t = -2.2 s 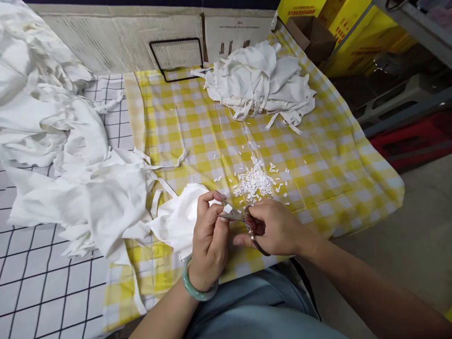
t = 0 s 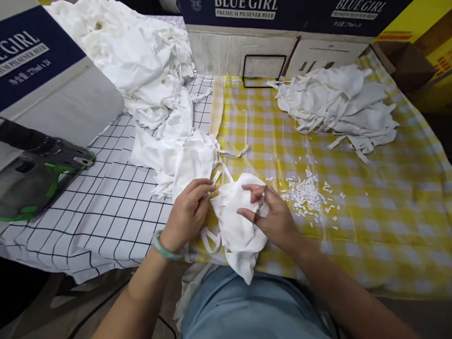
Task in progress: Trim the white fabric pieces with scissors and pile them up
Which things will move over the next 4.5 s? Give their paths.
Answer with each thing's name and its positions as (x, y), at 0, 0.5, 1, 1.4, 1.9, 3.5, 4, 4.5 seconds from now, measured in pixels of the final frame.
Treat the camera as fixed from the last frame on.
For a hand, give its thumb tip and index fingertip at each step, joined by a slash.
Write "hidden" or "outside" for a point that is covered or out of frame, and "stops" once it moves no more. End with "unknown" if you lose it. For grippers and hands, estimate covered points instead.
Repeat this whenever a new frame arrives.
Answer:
metal scissors: (261, 204) (268, 218) (242, 179) (244, 179) (234, 199) (266, 216) stops
white fabric piece with straps: (239, 221) (239, 232) (227, 219) (227, 229) (231, 225) (259, 216) (262, 215) (263, 215)
left hand: (205, 193)/(219, 188) (218, 166)/(227, 169) (151, 187)/(169, 185) (225, 202)/(235, 204) (209, 210)/(223, 219) (255, 199)/(257, 212) (259, 200)/(261, 213) (263, 200)/(263, 216)
right hand: (243, 207)/(249, 200) (262, 219)/(268, 224) (227, 189)/(231, 181) (225, 190)/(226, 181) (226, 204)/(223, 196) (254, 235)/(276, 234) (254, 234)/(278, 235) (256, 231)/(278, 236)

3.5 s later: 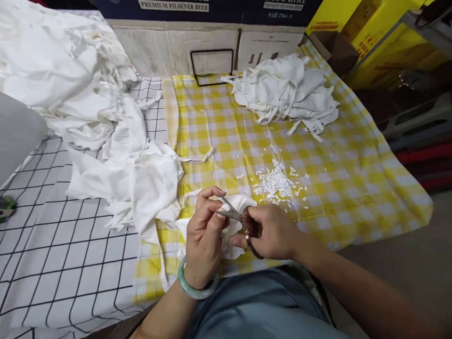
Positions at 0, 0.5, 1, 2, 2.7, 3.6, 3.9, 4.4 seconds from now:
metal scissors: (241, 218) (241, 218) (243, 216) (230, 232) (259, 139) (227, 237) (201, 192) (161, 95)
white fabric piece with straps: (230, 224) (233, 221) (235, 221) (205, 218) hidden hidden hidden hidden
white fabric piece with straps: hidden hidden hidden hidden hidden (127, 189) (148, 205) (136, 196)
left hand: (222, 207)/(227, 219) (227, 207)/(232, 218) (231, 205)/(236, 221) (197, 248)/(196, 221) (275, 146)/(274, 137) (168, 181)/(174, 174) (200, 244)/(215, 232) (156, 218)/(163, 220)
right hand: (232, 242)/(253, 234) (231, 242)/(254, 235) (232, 238)/(255, 235) (224, 245)/(217, 212) (255, 156)/(256, 157) (216, 244)/(228, 232) (187, 209)/(189, 196) (147, 158)/(158, 130)

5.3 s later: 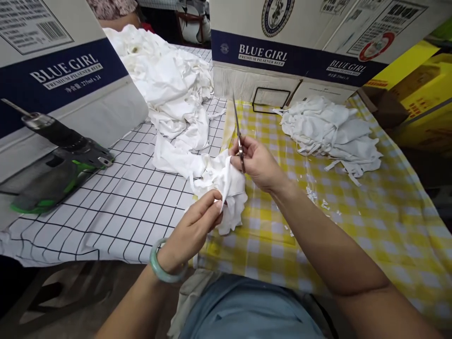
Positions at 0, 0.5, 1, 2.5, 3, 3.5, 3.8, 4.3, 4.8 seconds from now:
metal scissors: (240, 146) (277, 168) (312, 189) (285, 225) (307, 232) (334, 222) (269, 206) (277, 185) (290, 189)
white fabric piece with straps: (226, 188) (229, 194) hidden (240, 210) (252, 212) (263, 225) (236, 225) (245, 219) (265, 221)
left hand: (223, 201)/(222, 211) (232, 202)/(239, 216) unknown
right hand: (231, 163)/(237, 151) (215, 190)/(222, 178) (284, 197)/(293, 194) (277, 241)/(298, 239) (298, 236)/(315, 248) (301, 229)/(313, 233) (252, 215)/(263, 209) (253, 206)/(262, 196) (269, 210)/(269, 197)

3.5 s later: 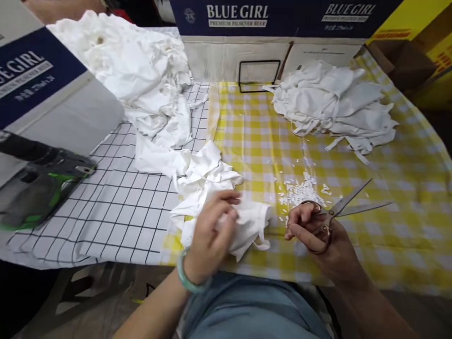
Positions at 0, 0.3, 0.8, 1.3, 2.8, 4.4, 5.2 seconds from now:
metal scissors: (331, 216) (255, 201) (256, 178) (269, 183) (273, 216) (293, 223) (329, 117)
white fabric piece with straps: (244, 226) (221, 224) (220, 223) (241, 224) (259, 220) (229, 228) (323, 82)
left hand: (236, 214)/(243, 225) (205, 185)/(216, 184) (216, 218)/(226, 223) (241, 222)/(253, 234) (260, 204)/(264, 215) (196, 218)/(197, 221) (268, 188)/(273, 181)
right hand: (291, 226)/(306, 228) (235, 212)/(248, 204) (231, 205)/(239, 193) (245, 211)/(245, 194) (262, 238)/(281, 230) (271, 247)/(282, 217) (301, 120)/(316, 117)

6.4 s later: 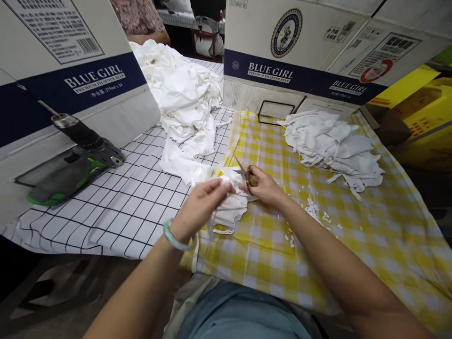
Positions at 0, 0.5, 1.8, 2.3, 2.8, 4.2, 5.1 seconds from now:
metal scissors: (247, 176) (260, 181) (274, 199) (264, 212) (294, 224) (300, 240) (327, 242)
white fabric piece with straps: (227, 200) (230, 197) (234, 214) (247, 213) (237, 218) (238, 222) (250, 222)
left hand: (233, 179)/(235, 189) (217, 188)/(214, 187) (242, 237)/(250, 225) (261, 203)/(270, 213) (251, 208)/(254, 219) (297, 229)/(298, 242) (313, 239)/(322, 244)
right hand: (242, 185)/(248, 178) (251, 186)/(257, 181) (251, 208)/(265, 201) (245, 224)/(251, 213) (278, 235)/(288, 232) (290, 251)/(311, 257) (302, 250)/(309, 241)

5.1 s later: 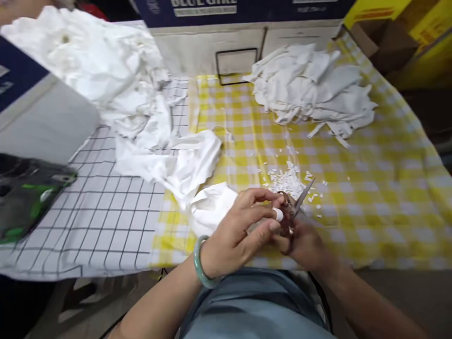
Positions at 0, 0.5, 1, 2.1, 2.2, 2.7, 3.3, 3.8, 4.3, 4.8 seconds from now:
metal scissors: (292, 213) (240, 172) (229, 199) (226, 203) (222, 212) (271, 208) (277, 206) (283, 203) (322, 203) (222, 191)
white fabric piece with straps: (213, 209) (211, 213) (201, 222) (208, 215) (208, 215) (226, 204) (235, 201) (239, 199) (249, 212) (215, 202)
left hand: (269, 217)/(281, 220) (182, 213)/(178, 206) (192, 243)/(198, 245) (186, 213)/(203, 220) (191, 205)/(207, 216) (258, 193)/(261, 210) (267, 195)/(270, 211) (276, 193)/(282, 207) (243, 186)/(241, 203) (209, 197)/(208, 204)
right hand: (263, 229)/(276, 214) (231, 181)/(235, 172) (208, 221)/(216, 215) (200, 219)/(214, 213) (199, 228)/(212, 220) (258, 228)/(282, 222) (265, 223)/(287, 220) (274, 216)/(296, 221) (300, 204)/(312, 200) (223, 198)/(224, 192)

